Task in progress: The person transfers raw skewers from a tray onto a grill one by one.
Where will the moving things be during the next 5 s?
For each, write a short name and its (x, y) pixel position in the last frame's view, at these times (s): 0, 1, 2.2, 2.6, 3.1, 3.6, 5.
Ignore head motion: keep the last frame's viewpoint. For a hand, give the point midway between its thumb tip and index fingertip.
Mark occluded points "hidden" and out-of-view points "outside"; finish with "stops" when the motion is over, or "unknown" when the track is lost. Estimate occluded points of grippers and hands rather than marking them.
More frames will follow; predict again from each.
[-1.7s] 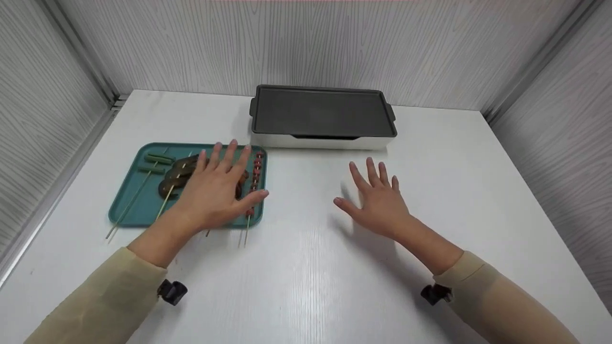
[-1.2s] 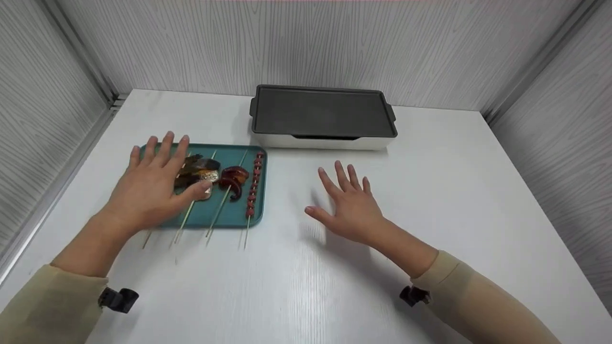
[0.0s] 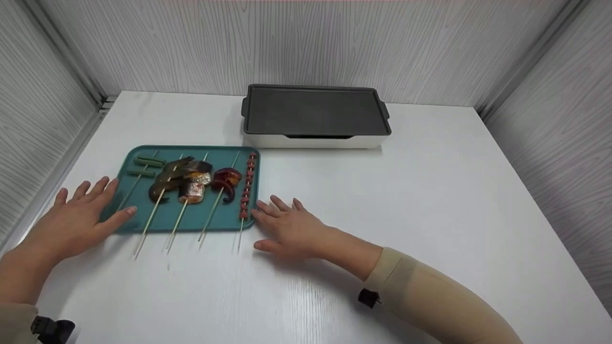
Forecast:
teal plastic tray: (184, 188) (216, 193) (280, 190) stops
thin red meat skewer: (248, 188) (280, 187) (337, 187) stops
dark red octopus skewer: (225, 183) (255, 183) (316, 182) stops
silver-skinned fish chunk skewer: (195, 183) (224, 186) (288, 184) stops
raw shrimp skewer: (168, 179) (199, 183) (263, 181) stops
left hand: (121, 191) (149, 202) (217, 198) (213, 198) (213, 201) (216, 202) unknown

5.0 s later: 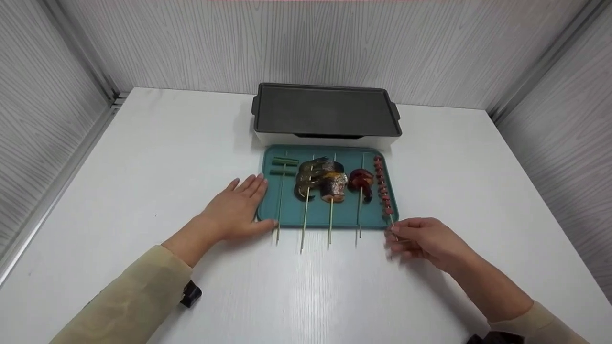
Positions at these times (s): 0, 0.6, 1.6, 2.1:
thin red meat skewer: (383, 187) (390, 182) (393, 110) (387, 110)
right hand: (385, 224) (400, 225) (396, 144) (386, 137)

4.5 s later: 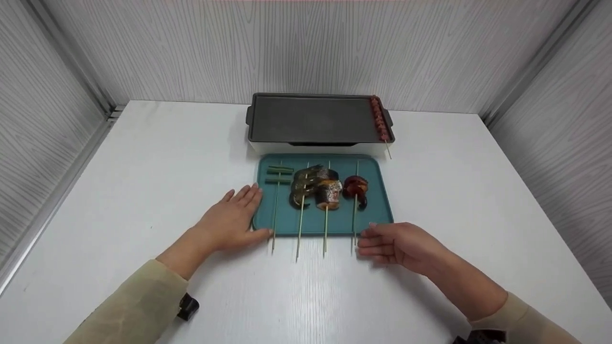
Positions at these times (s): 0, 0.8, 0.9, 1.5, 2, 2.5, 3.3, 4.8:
dark red octopus skewer: (356, 188) (356, 188) (355, 188) (356, 188) (356, 189) (358, 189) (360, 186) (370, 131)
right hand: (361, 227) (349, 230) (349, 229) (353, 228) (358, 225) (361, 225) (366, 227) (374, 172)

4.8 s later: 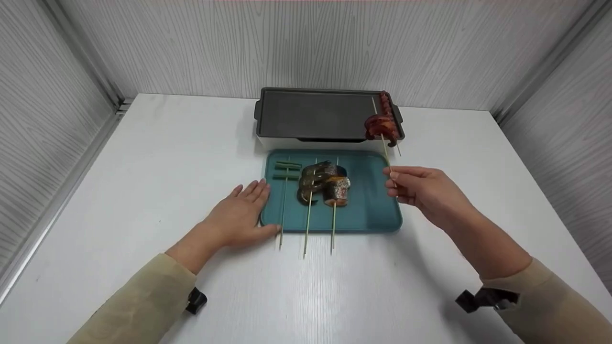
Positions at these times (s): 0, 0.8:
dark red octopus skewer: (381, 128) (376, 107)
right hand: (384, 170) (374, 140)

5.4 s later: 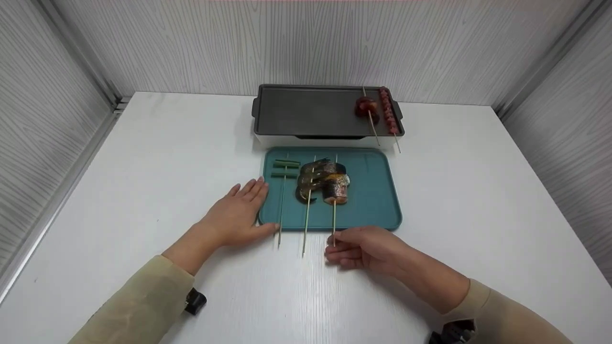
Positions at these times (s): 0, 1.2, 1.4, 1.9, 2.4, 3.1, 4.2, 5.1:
silver-skinned fish chunk skewer: (336, 183) (342, 180) (344, 181) (351, 182) (352, 173) (354, 146) (346, 101) (341, 106)
right hand: (328, 236) (349, 223) (353, 221) (360, 222) (365, 219) (367, 198) (346, 139) (339, 136)

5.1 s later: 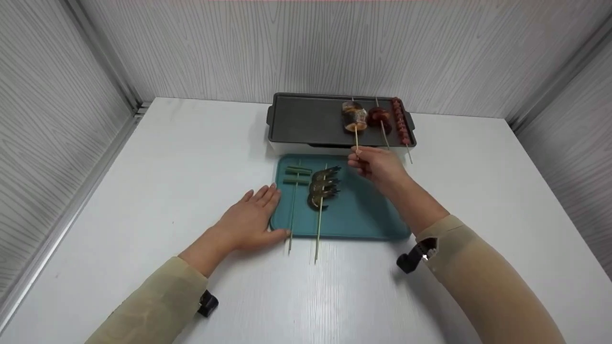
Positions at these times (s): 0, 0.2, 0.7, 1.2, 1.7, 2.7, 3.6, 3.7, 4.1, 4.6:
right hand: (351, 145) (351, 146) (353, 149) (360, 180) (352, 219) (320, 240) (319, 237) (320, 237) (326, 236) (329, 235)

